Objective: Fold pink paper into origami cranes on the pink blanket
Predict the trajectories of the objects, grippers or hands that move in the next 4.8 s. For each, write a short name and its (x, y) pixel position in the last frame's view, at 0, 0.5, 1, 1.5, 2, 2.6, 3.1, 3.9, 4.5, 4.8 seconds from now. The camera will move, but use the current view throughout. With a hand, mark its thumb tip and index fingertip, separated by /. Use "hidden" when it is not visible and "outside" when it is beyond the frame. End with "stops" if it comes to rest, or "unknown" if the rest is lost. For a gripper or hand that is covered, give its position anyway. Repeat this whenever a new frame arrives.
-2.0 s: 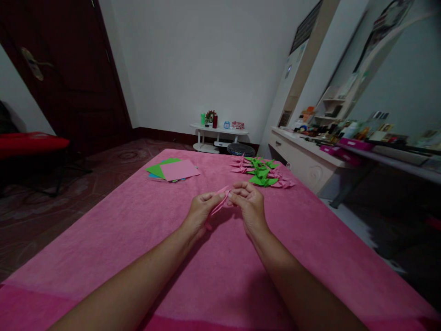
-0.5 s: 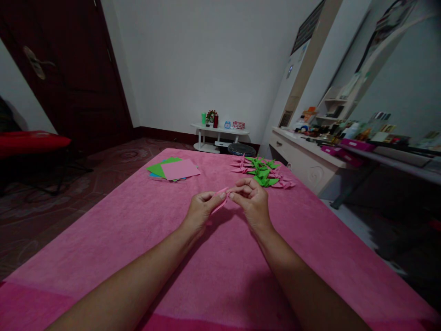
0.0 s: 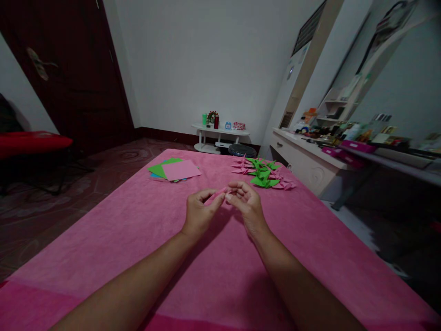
pink folded origami paper: (220, 195) (219, 199) (226, 199) (227, 203) (230, 199) (239, 195) (214, 189) (208, 189) (226, 202) (226, 200)
left hand: (225, 195)/(226, 195) (224, 198)/(225, 202) (232, 198)/(232, 200) (230, 196)/(232, 201) (235, 203)/(233, 211) (227, 199)/(224, 211) (195, 179)/(198, 187) (210, 187)/(204, 199) (229, 204)/(222, 210) (226, 199)/(222, 203)
right hand: (227, 195)/(230, 187) (226, 196)/(225, 197) (235, 194)/(232, 200) (232, 192)/(231, 196) (240, 187)/(240, 194) (255, 182)/(256, 188) (234, 193)/(235, 196) (213, 210)/(215, 216) (229, 197)/(231, 196) (232, 195)/(234, 197)

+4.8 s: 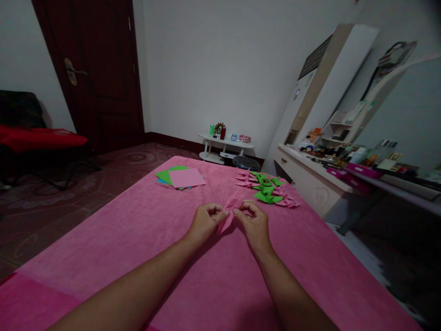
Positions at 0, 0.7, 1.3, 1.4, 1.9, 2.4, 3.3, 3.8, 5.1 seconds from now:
left hand: (230, 212)/(226, 216) (230, 215)/(229, 214) (227, 217)/(227, 214) (226, 218)/(227, 214) (223, 218)/(225, 215) (227, 219)/(227, 218) (230, 219)/(230, 217) (229, 219)/(228, 213) (227, 218)/(224, 206)
right hand: (237, 209)/(238, 211) (231, 215)/(230, 212) (232, 216)/(229, 214) (234, 217)/(229, 215) (235, 218)/(227, 218) (234, 219)/(224, 220) (231, 219)/(227, 218) (230, 219)/(232, 216) (230, 218)/(232, 222)

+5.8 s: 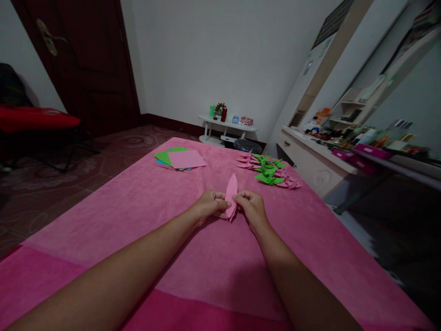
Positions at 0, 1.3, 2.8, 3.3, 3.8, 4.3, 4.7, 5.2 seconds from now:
pink folded origami paper: (231, 197) (231, 197) (229, 198) (226, 199) (225, 206) stops
left hand: (235, 205)/(234, 205) (235, 196)/(230, 207) (230, 191)/(229, 196) (227, 197)/(222, 202) (227, 197)/(226, 196) (225, 200)/(227, 199) stops
right hand: (234, 196)/(237, 202) (233, 195)/(237, 203) (229, 197)/(234, 202) (228, 198)/(228, 196) stops

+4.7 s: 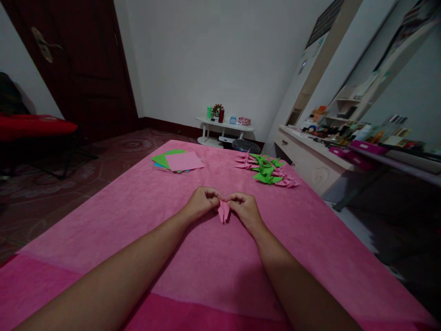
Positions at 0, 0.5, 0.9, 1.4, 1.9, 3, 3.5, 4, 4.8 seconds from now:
pink folded origami paper: (224, 210) (223, 210) (223, 204) (227, 201) (226, 205) (223, 210) stops
left hand: (220, 201)/(224, 200) (221, 201)/(223, 203) (226, 200)/(218, 190) (227, 198)/(224, 195) (227, 195)/(226, 196) (228, 196)/(221, 200) (228, 193)/(226, 207) (227, 190)/(228, 207) (229, 191)/(230, 208)
right hand: (229, 203)/(224, 200) (226, 202)/(224, 200) (225, 201)/(229, 192) (231, 196)/(229, 195) (230, 193)/(230, 198) stops

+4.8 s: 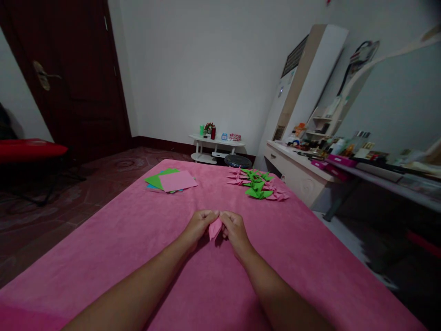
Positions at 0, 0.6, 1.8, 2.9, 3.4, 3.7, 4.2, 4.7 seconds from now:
pink folded origami paper: (216, 228) (217, 224) (212, 221) (215, 209) (216, 209) (212, 208) (216, 220) (217, 209)
left hand: (221, 211)/(223, 228) (222, 211)/(221, 226) (214, 207)/(210, 214) (219, 213)/(213, 219) (215, 207)/(213, 218) (217, 211)/(212, 214) (214, 211)/(212, 208) (219, 216)/(221, 218)
right hand: (221, 212)/(221, 225) (225, 211)/(227, 225) (217, 221)/(218, 230) (218, 217)/(216, 225) (218, 216)/(218, 226) (222, 217)/(219, 207) (223, 218)/(216, 216) (221, 214)/(223, 208)

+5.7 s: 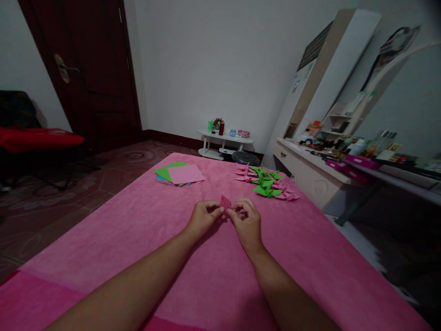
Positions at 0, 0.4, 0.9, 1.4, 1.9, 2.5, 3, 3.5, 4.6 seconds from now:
pink folded origami paper: (226, 204) (228, 204) (227, 207) (226, 208) (226, 205) (231, 206) (223, 215) (222, 221) (228, 210)
left hand: (229, 209)/(228, 213) (229, 210)/(229, 217) (229, 212)/(230, 217) (229, 217)/(228, 216) (226, 212)/(224, 213) (230, 212)/(227, 212) (227, 211)/(219, 217) (226, 207)/(219, 220) (232, 212)/(232, 216)
right hand: (231, 210)/(232, 210) (233, 208)/(233, 206) (232, 209)/(233, 208) (231, 210)/(231, 210) (228, 211)/(227, 211) (231, 210)/(230, 209) (223, 217)/(226, 217) (225, 211)/(227, 224) (237, 204)/(235, 211)

